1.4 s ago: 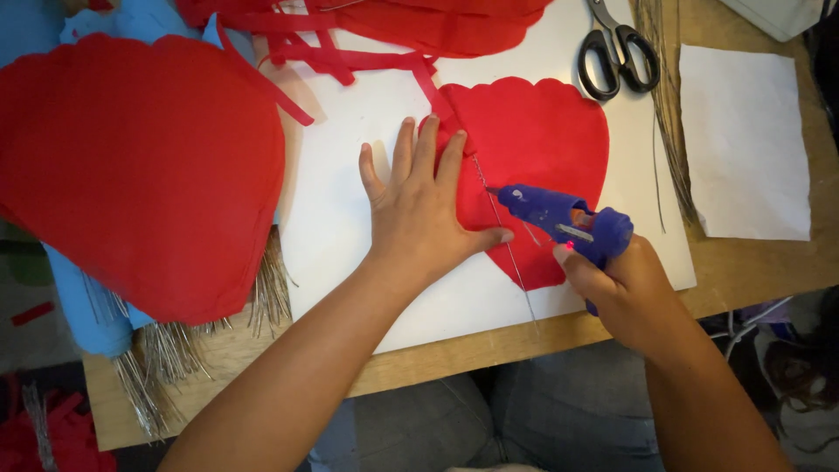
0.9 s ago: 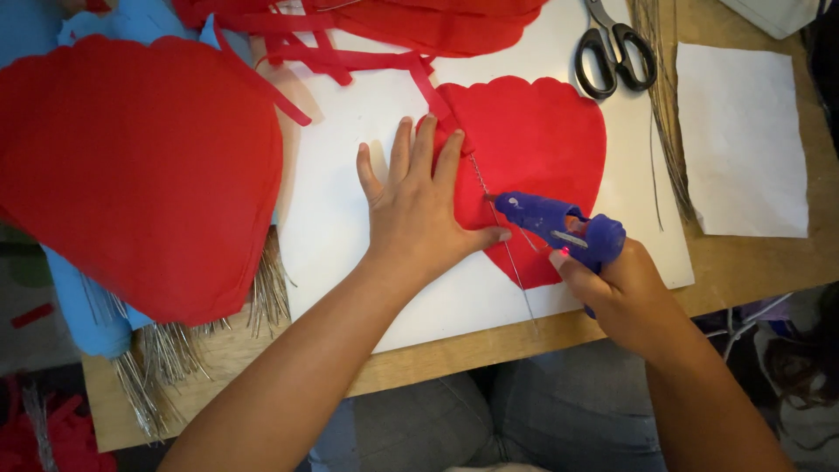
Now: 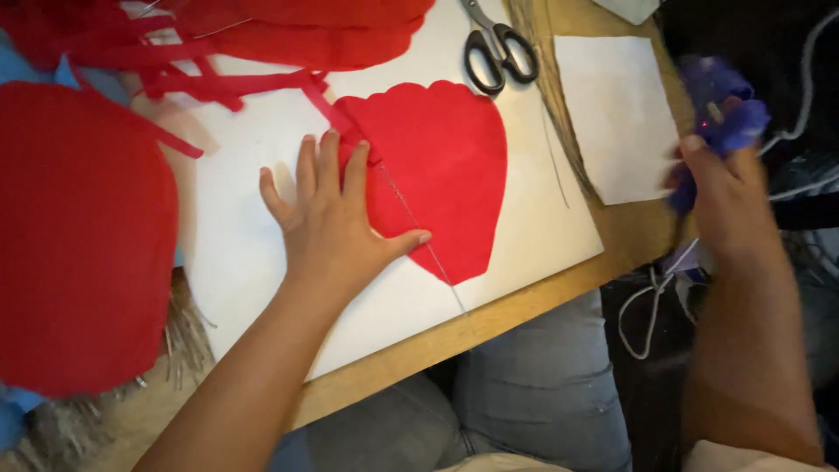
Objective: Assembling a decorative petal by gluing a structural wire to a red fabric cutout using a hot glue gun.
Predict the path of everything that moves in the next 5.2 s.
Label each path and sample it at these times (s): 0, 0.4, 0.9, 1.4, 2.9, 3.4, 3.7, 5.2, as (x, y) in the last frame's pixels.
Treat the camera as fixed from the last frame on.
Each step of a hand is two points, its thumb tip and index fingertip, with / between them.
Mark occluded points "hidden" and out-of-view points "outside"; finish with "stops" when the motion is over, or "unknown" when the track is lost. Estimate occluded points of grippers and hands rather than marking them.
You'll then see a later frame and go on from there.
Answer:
blue hot glue gun: (714, 125) (639, 112) (629, 124) stops
narrow red fabric strip: (338, 119) (338, 119) (330, 124) (368, 156) (382, 183) (385, 187) (382, 188) (390, 192)
left hand: (428, 238)/(361, 146) (429, 238)/(353, 144) (426, 237)/(334, 139) (424, 236)/(364, 147) (421, 238)/(364, 144) (404, 214)/(366, 146) (409, 217)/(351, 140) (437, 261)/(383, 160)
right hand: (691, 140)/(688, 140) (619, 140)/(672, 81) (353, 152)/(355, 133) (393, 191)/(409, 188) (419, 237)/(408, 228) (423, 266)/(424, 245) (420, 209)/(388, 176) (493, 241)/(485, 238)

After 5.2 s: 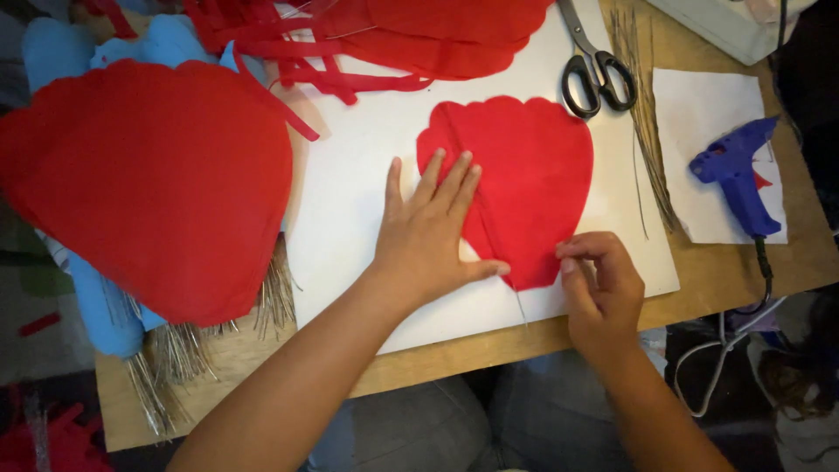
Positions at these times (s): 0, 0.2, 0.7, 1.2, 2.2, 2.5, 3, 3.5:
red scalloped fabric petal: (514, 184) (510, 178) (512, 174) (510, 172) stops
narrow red fabric strip: (477, 197) (476, 196) (475, 188) (471, 174) (469, 136) stops
left hand: (510, 268)/(476, 167) (509, 264)/(473, 159) (459, 213)/(448, 159) (448, 223)/(482, 198) (467, 226)/(481, 184) (496, 244)/(479, 179) (512, 254)/(479, 174) (510, 256)/(478, 174)
right hand: (573, 257)/(566, 253) (546, 274)/(548, 263) (518, 272)/(526, 249) (524, 260)/(525, 254) (534, 132)/(534, 100) (759, 195)/(779, 178) (715, 227)/(763, 183) (730, 195)/(780, 175)

